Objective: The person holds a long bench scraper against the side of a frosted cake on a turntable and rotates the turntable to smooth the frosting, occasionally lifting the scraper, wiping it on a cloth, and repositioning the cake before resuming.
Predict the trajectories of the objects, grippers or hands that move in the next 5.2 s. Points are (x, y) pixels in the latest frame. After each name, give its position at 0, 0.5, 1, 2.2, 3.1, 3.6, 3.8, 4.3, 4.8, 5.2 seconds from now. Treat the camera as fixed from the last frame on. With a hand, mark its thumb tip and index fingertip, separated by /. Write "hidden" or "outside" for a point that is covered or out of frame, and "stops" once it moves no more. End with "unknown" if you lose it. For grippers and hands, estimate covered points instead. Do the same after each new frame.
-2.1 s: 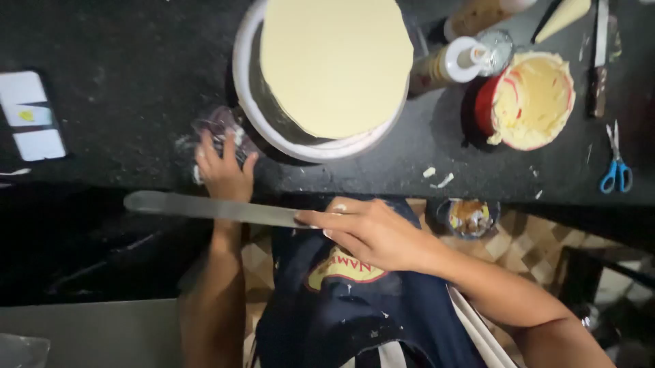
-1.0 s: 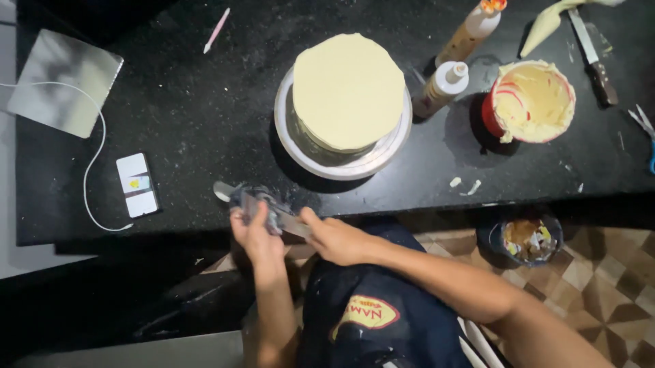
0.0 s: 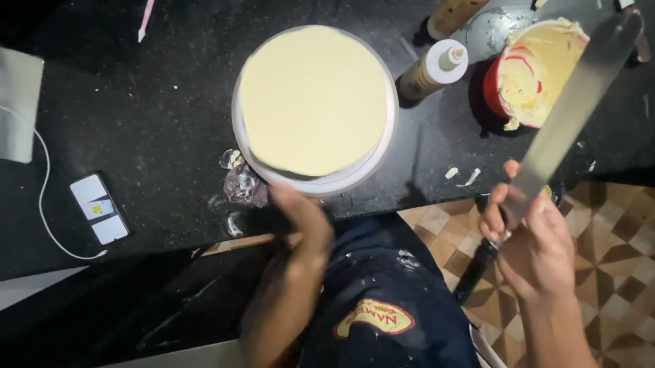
long metal icing spatula with black handle: (548, 153) (452, 159) (404, 151) (393, 169) (495, 216) (528, 179) (484, 165) (420, 179) (403, 178) (402, 180)
round silver cake turntable: (314, 112) (326, 99) (348, 33) (340, 39) (310, 104) (319, 101) (348, 86) (463, 12) (469, 24) (479, 21)
round pale yellow frosted cake: (313, 102) (324, 92) (359, 3) (350, 20) (309, 90) (321, 92) (366, 66) outside outside outside
left hand: (279, 181)/(284, 163) (387, 279)/(394, 296) (381, 230)/(389, 255) (359, 242)/(378, 263) (220, 104)/(237, 101) (405, 261)/(415, 266) (392, 270)/(392, 288) (386, 267)/(387, 264) (387, 245)/(388, 261) (393, 231)/(388, 254)
right hand: (544, 199)/(510, 168) (473, 161)/(435, 148) (414, 162)/(381, 160) (405, 167)/(375, 167) (500, 218)/(482, 234) (524, 220)/(494, 190) (507, 181)/(464, 156) (441, 185)/(392, 180) (419, 176)/(377, 174) (415, 179)/(374, 179)

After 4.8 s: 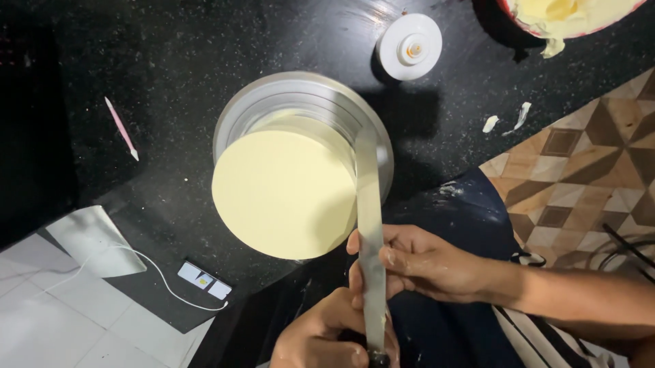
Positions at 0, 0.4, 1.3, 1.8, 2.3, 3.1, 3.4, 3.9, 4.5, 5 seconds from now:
long metal icing spatula with black handle: (370, 250) (371, 253) (371, 258) (515, 148) (564, 50) (492, 177) (425, 245) (397, 240) (393, 241) (393, 244)
round silver cake turntable: (303, 158) (305, 158) (307, 158) (296, 141) (298, 117) (296, 144) (319, 147) (331, 138) (332, 135) (337, 135)
round pale yellow frosted cake: (286, 190) (287, 190) (287, 190) (281, 169) (290, 110) (278, 152) (296, 165) (307, 167) (308, 165) (313, 165)
left hand: (364, 355)/(381, 350) (361, 347)/(377, 346) (361, 352)/(382, 355) (333, 262)/(340, 255) (277, 194)/(279, 181) (436, 271)/(432, 278) outside (376, 345)/(383, 336) (372, 341)/(378, 332) (378, 339)/(386, 338)
right hand: (382, 249)/(350, 251) (382, 248)/(351, 253) (381, 252)/(353, 259) (542, 128)/(484, 126) (570, 48)/(546, 83) (527, 179)/(484, 159) (454, 240)/(402, 227) (423, 237)/(378, 240) (415, 235)/(375, 239) (412, 239)/(375, 244)

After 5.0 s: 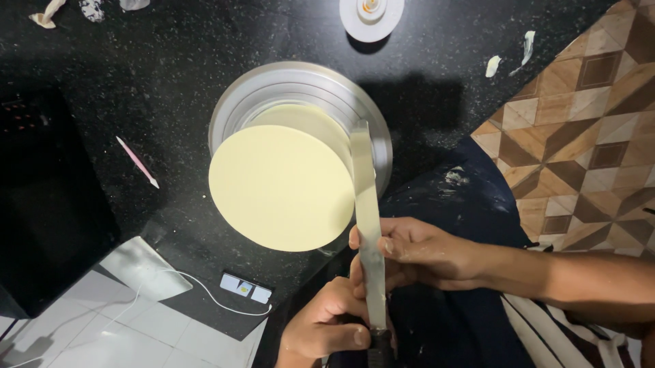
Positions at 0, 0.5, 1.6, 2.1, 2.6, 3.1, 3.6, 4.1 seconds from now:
long metal icing spatula with black handle: (370, 245) (371, 248) (371, 256) (370, 259) (371, 262) (505, 85) outside (491, 145)
round silver cake turntable: (301, 150) (306, 149) (308, 155) (308, 159) (307, 164) (294, 136) (279, 86) (282, 98)
round pale yellow frosted cake: (283, 184) (292, 182) (294, 192) (293, 200) (293, 209) (272, 164) (255, 94) (260, 100)
left hand: (363, 340)/(379, 336) (364, 341)/(381, 341) (363, 346)/(380, 346) (363, 346)/(383, 344) (365, 353)/(393, 349) (303, 254)/(316, 260) (235, 167)/(252, 153) (295, 169)/(300, 153)
right hand: (382, 241)/(355, 247) (382, 243)/(356, 250) (382, 249)/(358, 258) (384, 252)/(358, 261) (383, 253)/(358, 262) (534, 59)/(473, 62) outside/(547, 5) (497, 159)/(500, 113)

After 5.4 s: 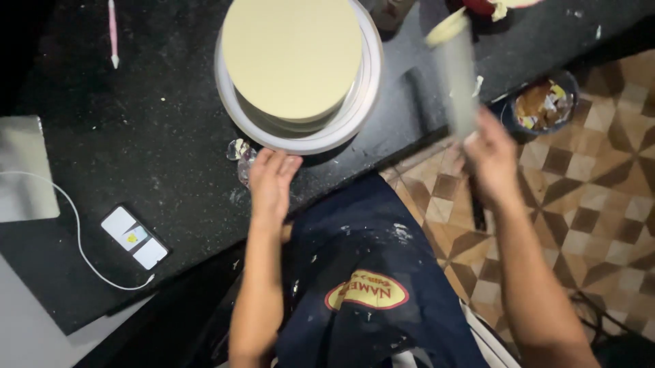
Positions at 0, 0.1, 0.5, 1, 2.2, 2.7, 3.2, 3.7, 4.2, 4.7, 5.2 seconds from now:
long metal icing spatula with black handle: (464, 112) (517, 85) (513, 72) (318, 146) (420, 166) (484, 86) (423, 108) (378, 96) (365, 95) (365, 92) (364, 97)
small crumpled purple-grey cloth: (245, 164) (245, 164) (251, 173) (258, 189) (226, 158) (242, 171) stops
round silver cake turntable: (299, 70) (301, 75) (283, 55) (283, 55) (283, 55) (265, 61) (269, 49) outside outside outside outside
round pale yellow frosted cake: (293, 53) (294, 59) (274, 33) (274, 33) (274, 33) (255, 43) (253, 34) outside outside outside outside
left hand: (288, 156)/(285, 146) (275, 154)/(279, 148) (262, 161)/(244, 146) (260, 184)/(247, 180) (245, 146)/(238, 143) (200, 105)/(214, 90) (376, 203)/(377, 222) (368, 153)/(370, 184) (346, 154)/(359, 186) (349, 140)/(360, 178) (346, 145)/(359, 186)
right hand: (466, 138)/(472, 105) (504, 86)/(521, 58) (512, 113)/(520, 85) (353, 177)/(351, 152) (440, 192)/(417, 187) (490, 123)/(466, 97) (446, 90)/(412, 80) (394, 93)/(347, 113) (382, 81)/(343, 99) (384, 77)/(342, 98) (382, 82)/(342, 100)

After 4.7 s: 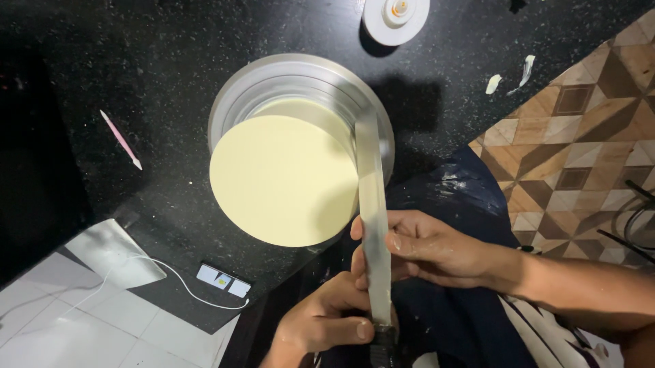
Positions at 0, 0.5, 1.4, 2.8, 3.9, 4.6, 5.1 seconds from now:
long metal icing spatula with black handle: (376, 237) (376, 239) (376, 243) (375, 249) (374, 254) (371, 258) (548, 22)
round silver cake turntable: (301, 144) (302, 144) (305, 140) (305, 134) (302, 131) (297, 131) (289, 122)
round pale yellow frosted cake: (285, 177) (286, 177) (289, 173) (289, 167) (284, 165) (279, 165) (270, 136)
left hand: (366, 334)/(386, 330) (365, 333)/(387, 331) (367, 336)/(386, 335) (366, 339)/(388, 342) (366, 341)/(387, 344) (365, 347)/(386, 348) (161, 157)/(170, 141)
right hand: (391, 233)/(356, 236) (389, 235)/(356, 237) (388, 237)/(358, 244) (387, 241)/(359, 248) (384, 244)/(359, 253) (380, 250)/(356, 259) outside/(546, 10)

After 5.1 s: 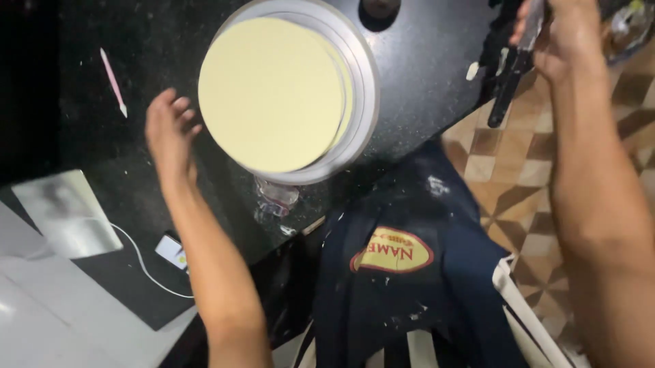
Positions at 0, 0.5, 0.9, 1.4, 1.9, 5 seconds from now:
long metal icing spatula with black handle: (531, 26) (496, 114) (430, 152) (441, 165) outside hidden
round silver cake turntable: (291, 91) (294, 67) (303, 55) (313, 44) (302, 35) (201, 151)
round pale yellow frosted cake: (271, 94) (282, 61) (294, 49) (308, 37) (294, 12) (169, 119)
left hand: (162, 102)/(172, 92) (414, 194)/(423, 193) (373, 181)/(376, 173) (336, 135)/(339, 125) (299, 126)/(300, 115) (235, 161)/(234, 160)
right hand: outside/(530, 14) (499, 125)/(504, 107) (437, 162)/(430, 125) (451, 174)/(443, 141) outside unknown

